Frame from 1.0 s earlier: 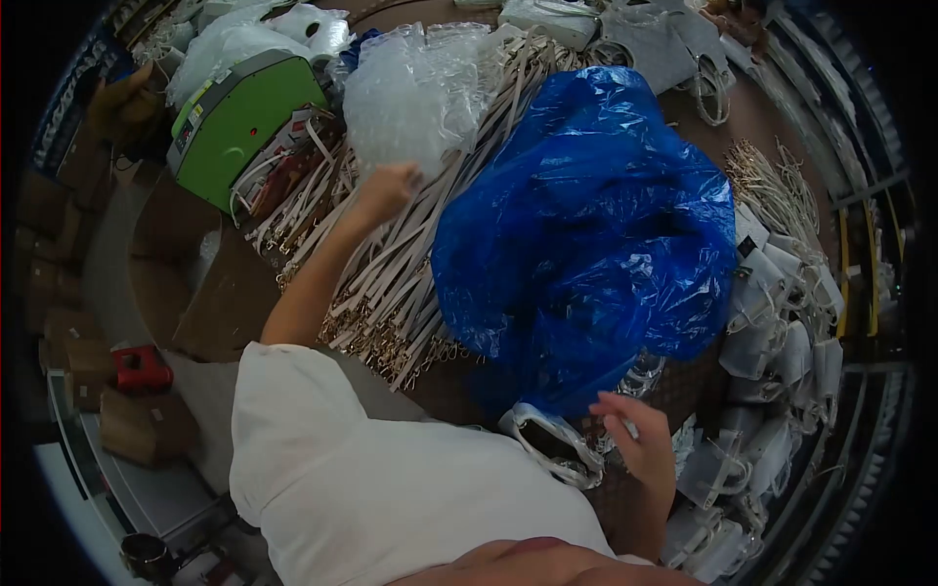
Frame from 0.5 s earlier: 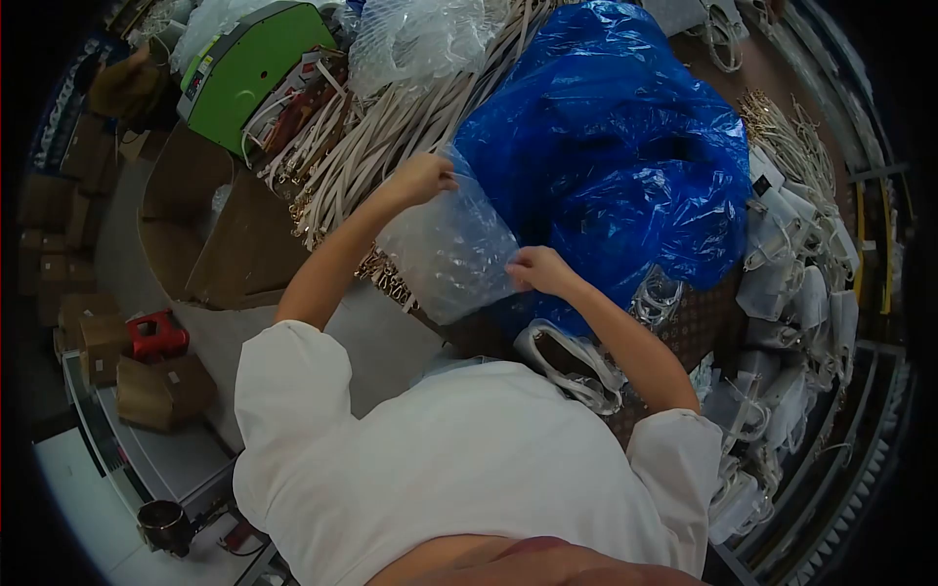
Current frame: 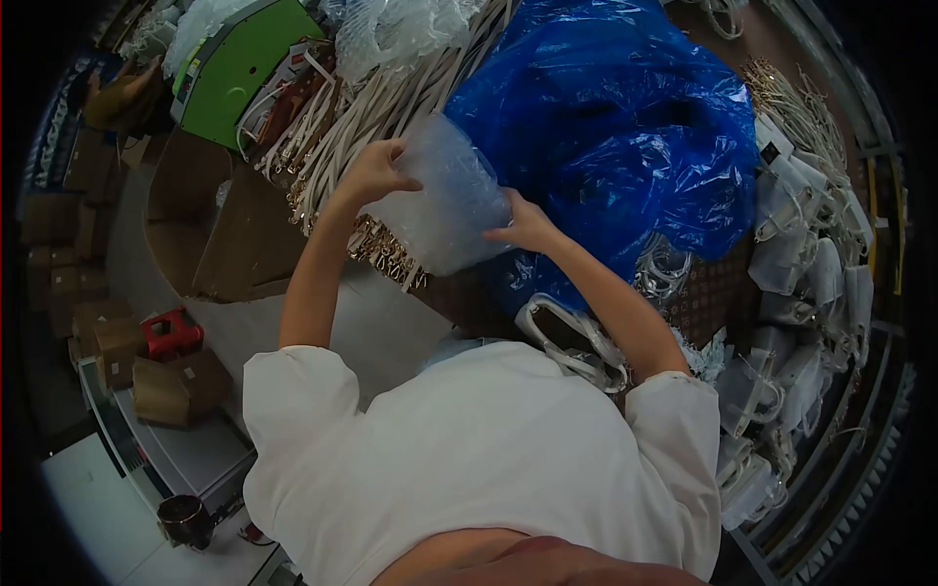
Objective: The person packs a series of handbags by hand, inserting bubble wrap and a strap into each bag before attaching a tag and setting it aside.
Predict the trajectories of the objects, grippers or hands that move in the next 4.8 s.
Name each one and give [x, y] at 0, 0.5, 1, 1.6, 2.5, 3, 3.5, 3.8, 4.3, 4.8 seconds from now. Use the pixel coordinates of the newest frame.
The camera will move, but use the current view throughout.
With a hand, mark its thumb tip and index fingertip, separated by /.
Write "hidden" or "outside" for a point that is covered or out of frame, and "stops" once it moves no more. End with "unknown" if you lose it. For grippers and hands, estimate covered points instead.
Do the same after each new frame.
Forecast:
clear bubble wrap sheet: [441, 196] [535, 183] [707, 333] [575, 367] [562, 336] hidden hidden hidden hidden hidden
white handbag: [572, 343] [572, 343] [574, 342] [556, 355] [573, 335] [561, 347] [573, 332] [573, 336] [572, 340] [578, 359]
left hand: [418, 190]/[414, 157] [512, 239]/[501, 184] [568, 341]/[586, 313] [559, 360]/[593, 315] [547, 337]/[571, 326] [549, 334]/[552, 330] [554, 335]/[553, 334] [549, 343]/[547, 341] [560, 348]/[569, 345] [543, 371]/[554, 370]
right hand: [487, 220]/[500, 195] [602, 221]/[570, 192] [685, 372]/[730, 331] [576, 394]/[573, 376] [580, 359]/[584, 337] [568, 379]/[568, 361] [565, 343]/[560, 330] [570, 371]/[567, 365] [567, 361]/[567, 349] [551, 364]/[553, 356]

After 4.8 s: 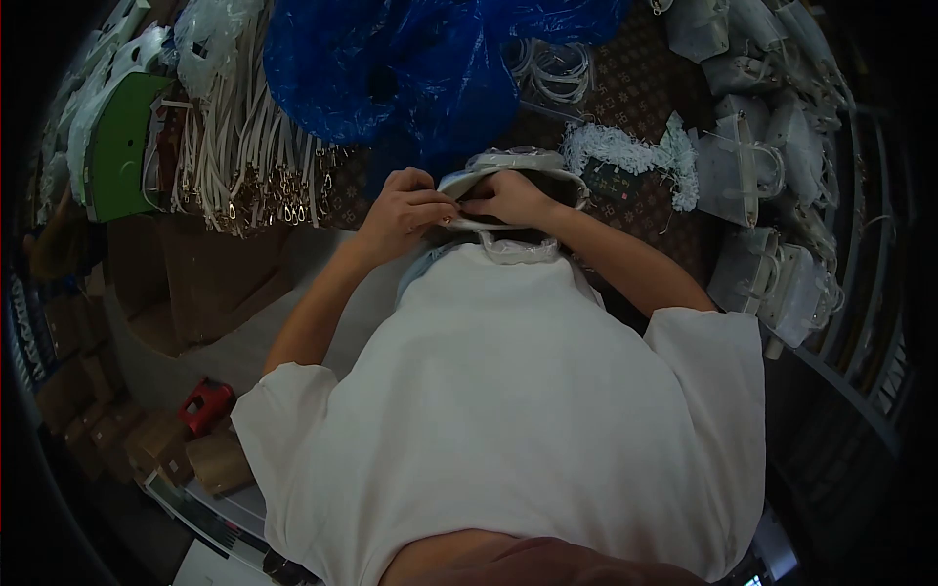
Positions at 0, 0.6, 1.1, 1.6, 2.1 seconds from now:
white handbag: [516, 204] [518, 209] [527, 208] [531, 206] [511, 184]
left hand: [442, 217]/[451, 209] [445, 250]/[452, 239] [455, 219]/[465, 215] [466, 233]/[471, 228] [472, 243]/[470, 234]
right hand: [461, 211]/[469, 205] [481, 223]/[491, 216] [485, 217]/[496, 212] [488, 219]/[494, 214] [560, 142]/[565, 141]

